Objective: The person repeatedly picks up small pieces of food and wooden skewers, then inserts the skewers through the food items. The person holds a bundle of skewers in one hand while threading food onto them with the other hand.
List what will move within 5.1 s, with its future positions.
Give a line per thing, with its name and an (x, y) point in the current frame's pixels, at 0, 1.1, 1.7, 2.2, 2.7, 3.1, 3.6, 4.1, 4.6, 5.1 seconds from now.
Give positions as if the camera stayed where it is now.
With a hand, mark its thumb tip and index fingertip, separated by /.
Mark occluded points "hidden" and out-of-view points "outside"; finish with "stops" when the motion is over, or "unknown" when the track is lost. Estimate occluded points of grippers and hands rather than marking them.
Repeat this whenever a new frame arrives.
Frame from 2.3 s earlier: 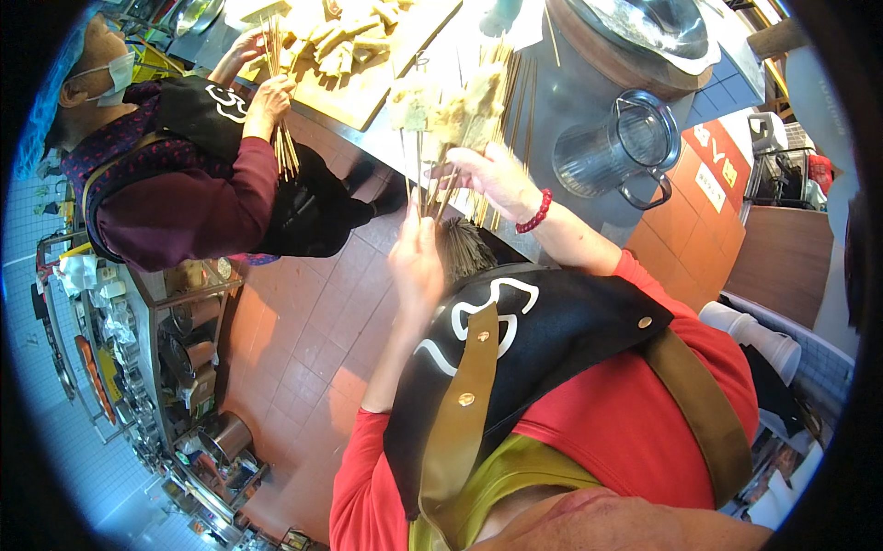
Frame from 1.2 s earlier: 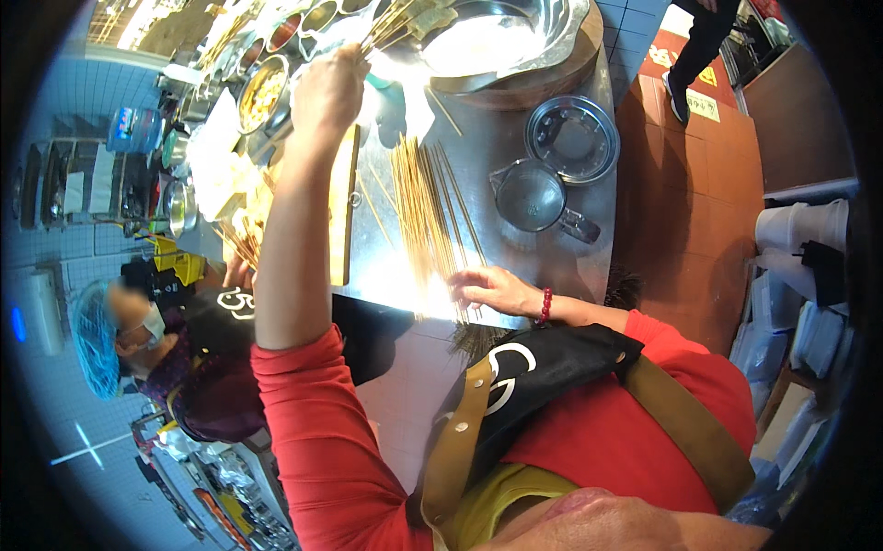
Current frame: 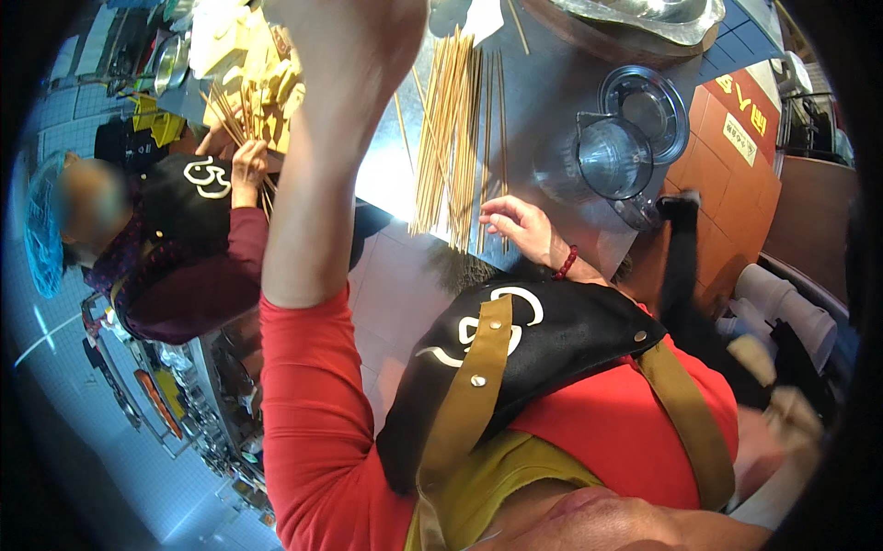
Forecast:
bundle of wooden skewers: (444, 124) (441, 96) (321, 113) (292, 134) (281, 166) (346, 208) (346, 218) (334, 240) (332, 246) (325, 247)
left hand: outside (433, 133)/(426, 131) (384, 125)/(392, 142) (345, 139)/(362, 151) (330, 190)/(347, 187) (385, 260)/(385, 261) (382, 274)/(378, 256) (382, 287)/(381, 271) stops
right hand: (493, 219)/(484, 209) (513, 194)/(508, 182) (496, 196)/(489, 182) (437, 170)/(426, 157) (435, 137)/(436, 128) (343, 83)/(344, 67) (341, 90)/(351, 82) (359, 93)/(367, 91) (356, 98)/(351, 94) (363, 87)/(350, 94)

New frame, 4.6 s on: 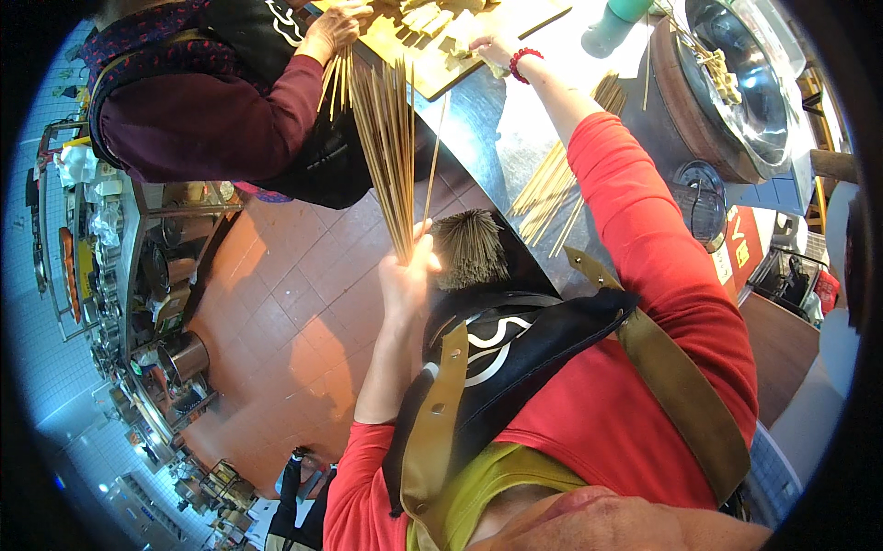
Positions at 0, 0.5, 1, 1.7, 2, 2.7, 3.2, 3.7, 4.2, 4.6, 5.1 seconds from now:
bundle of wooden skewers: (393, 165) (388, 163) (419, 161) (458, 166) (457, 165) (461, 164) (460, 164) (467, 162) stops
piece of fried tofu: (486, 55) (478, 48) (517, 74) (533, 96) (531, 97) (527, 127) (525, 129) (533, 125) (522, 140) (515, 148) (507, 161)
left hand: (426, 238)/(426, 224) (426, 234)/(426, 220) (448, 241)/(447, 226) (469, 253)/(468, 236) (466, 251)/(465, 234) (468, 251)/(469, 234) (468, 250)/(469, 234) (471, 247)/(470, 231) stops
right hand: (471, 49)/(466, 43) (484, 45)/(465, 42) (518, 49)/(497, 52) (543, 70)/(530, 57) (540, 73)/(520, 59) (532, 109)/(516, 93) (541, 104)/(519, 98) (552, 103)/(527, 96) (541, 114)/(513, 117) (531, 123)/(507, 125) (503, 144)/(499, 142)

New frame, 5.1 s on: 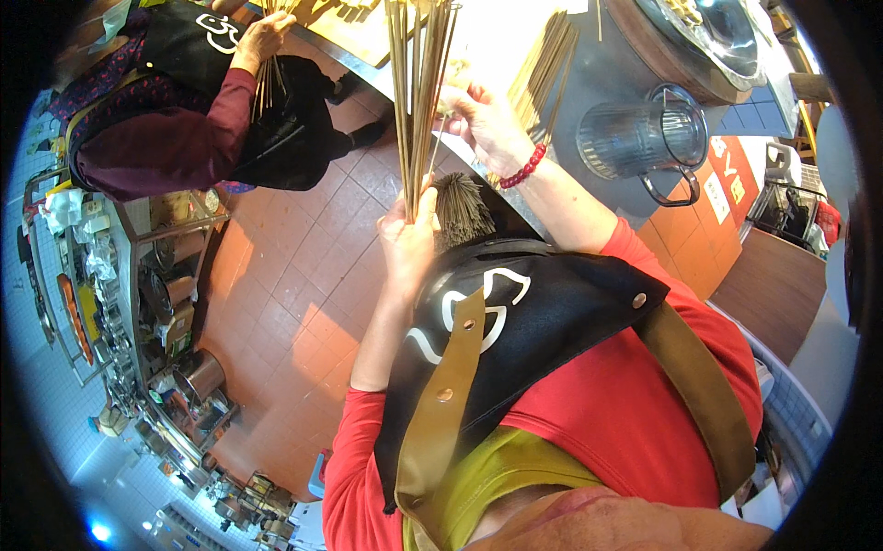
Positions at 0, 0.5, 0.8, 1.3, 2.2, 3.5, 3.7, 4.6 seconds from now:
bundle of wooden skewers: (417, 117) (378, 105) (380, 121) (375, 106) (367, 119) (359, 130) (368, 128) (393, 120)
piece of fried tofu: (448, 105) (413, 77) (414, 87) (419, 83) hidden hidden hidden hidden
piece of fried tofu: hidden hidden hidden (468, 13) (493, 52) (506, 36) (518, 33) (519, 34)
left hand: (430, 195)/(428, 181) (413, 178)/(411, 164) (420, 194)/(423, 178) (406, 178)/(419, 171) (406, 195)/(414, 196) (400, 205)/(407, 204) (403, 206)/(409, 206) (420, 198)/(424, 200)
right hand: (441, 89)/(437, 88) (438, 44)/(437, 44) outside (470, 3)/(457, 5) (504, 27)/(473, 20) (522, 39)/(482, 29) (515, 35)/(488, 34) (516, 32)/(487, 29)

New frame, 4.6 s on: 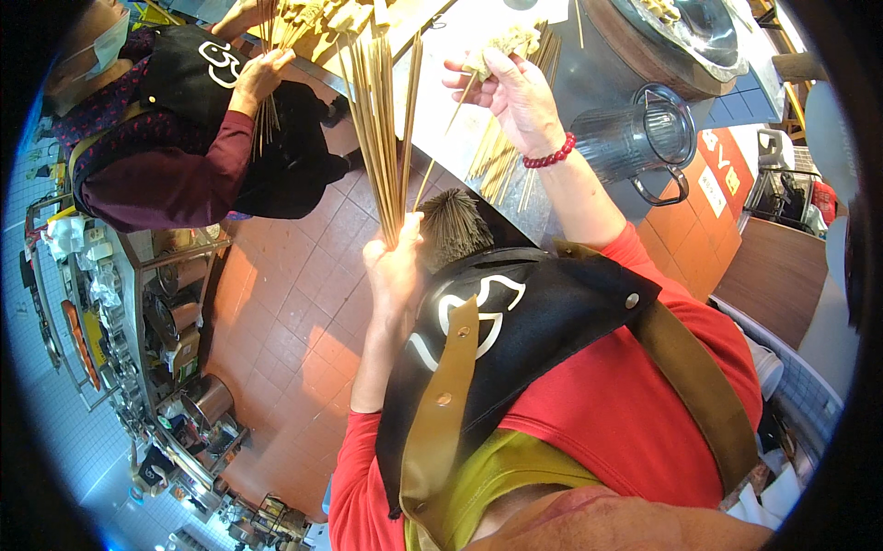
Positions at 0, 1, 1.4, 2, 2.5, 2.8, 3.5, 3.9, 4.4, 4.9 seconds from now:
bundle of wooden skewers: (384, 145) (400, 142) (390, 141) (379, 141) (394, 142) (403, 141) (395, 144) (403, 144) (392, 147) (377, 148)
piece of fried tofu: (497, 52) (472, 93) (472, 95) (451, 103) (472, 72) (469, 81) (464, 94) (468, 99) (457, 110) (415, 102)
right hand: (493, 51)/(466, 50) (475, 77)/(450, 85) (487, 57)/(458, 52) (470, 77)/(440, 66) (492, 51)/(470, 36) (490, 53)/(461, 53) (485, 62)/(458, 65) (478, 66)/(453, 71) (468, 81)/(445, 86) (453, 63)/(435, 62)

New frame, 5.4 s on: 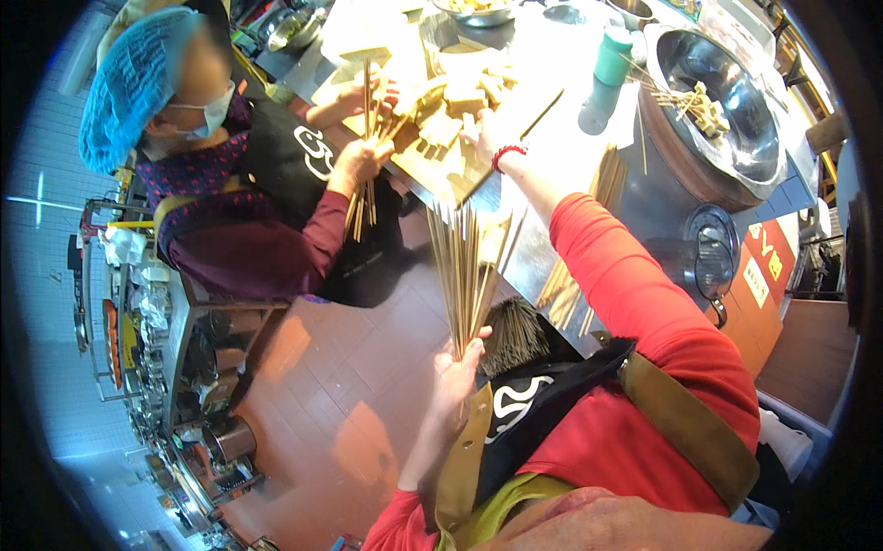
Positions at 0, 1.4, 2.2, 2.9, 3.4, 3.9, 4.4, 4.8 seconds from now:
piece of fried tofu: hidden (556, 205) (569, 209) (576, 217) (559, 241) (578, 225) (568, 239) (564, 245)
right hand: (464, 133)/(482, 119) (580, 191)/(557, 182) (587, 195)/(560, 182) (580, 220)/(560, 202) (565, 235)/(548, 233) (592, 212)/(569, 204) (572, 230)/(553, 224) (578, 223)/(555, 221)

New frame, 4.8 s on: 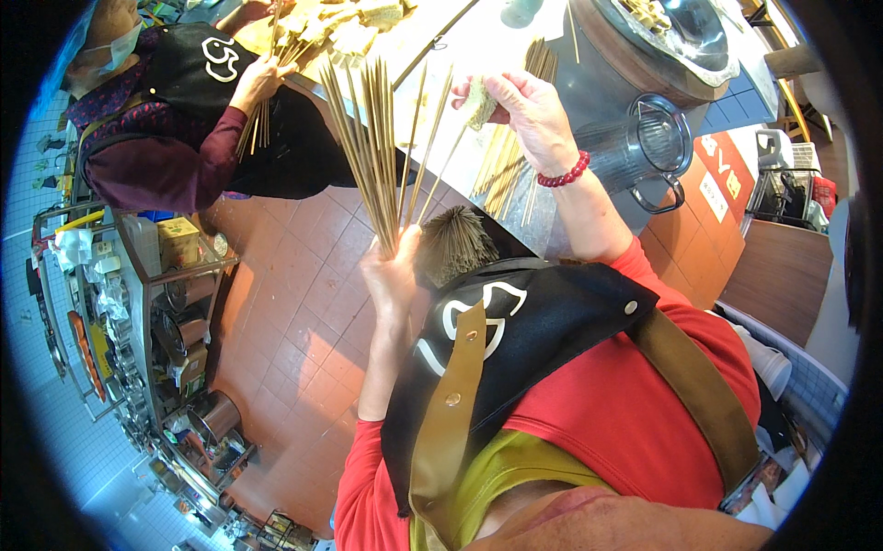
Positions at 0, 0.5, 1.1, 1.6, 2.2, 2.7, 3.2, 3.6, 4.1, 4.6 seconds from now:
bundle of wooden skewers: (375, 158) (379, 158) (376, 156) (379, 156) (372, 178) (366, 172) (348, 166) (358, 176) (340, 193) (340, 209)
piece of fried tofu: (479, 103) (469, 114) (453, 127) (455, 131) (434, 142) (434, 145) (378, 125) (392, 132) (422, 165) (420, 203)
piece of fried tofu: hidden hidden hidden hidden hidden outside (430, 117) (459, 135) (480, 160) (490, 157)
left hand: (409, 229)/(410, 234) (415, 232)/(412, 229) (415, 225)/(414, 225) (417, 221)/(415, 219) (409, 235)/(405, 233) (401, 228)/(400, 232) (398, 225)/(399, 231) (409, 241)/(413, 241) (383, 265)/(384, 262) (373, 286)/(374, 282)
right hand: (491, 77)/(467, 81) (482, 89)/(460, 94) (448, 124)/(434, 110) (453, 112)/(437, 110) (409, 7)/outside (414, 14)/(421, 3) (410, 136)/(408, 122) (436, 158)/(440, 154) (494, 145)/(458, 128) (489, 167)/(483, 116)

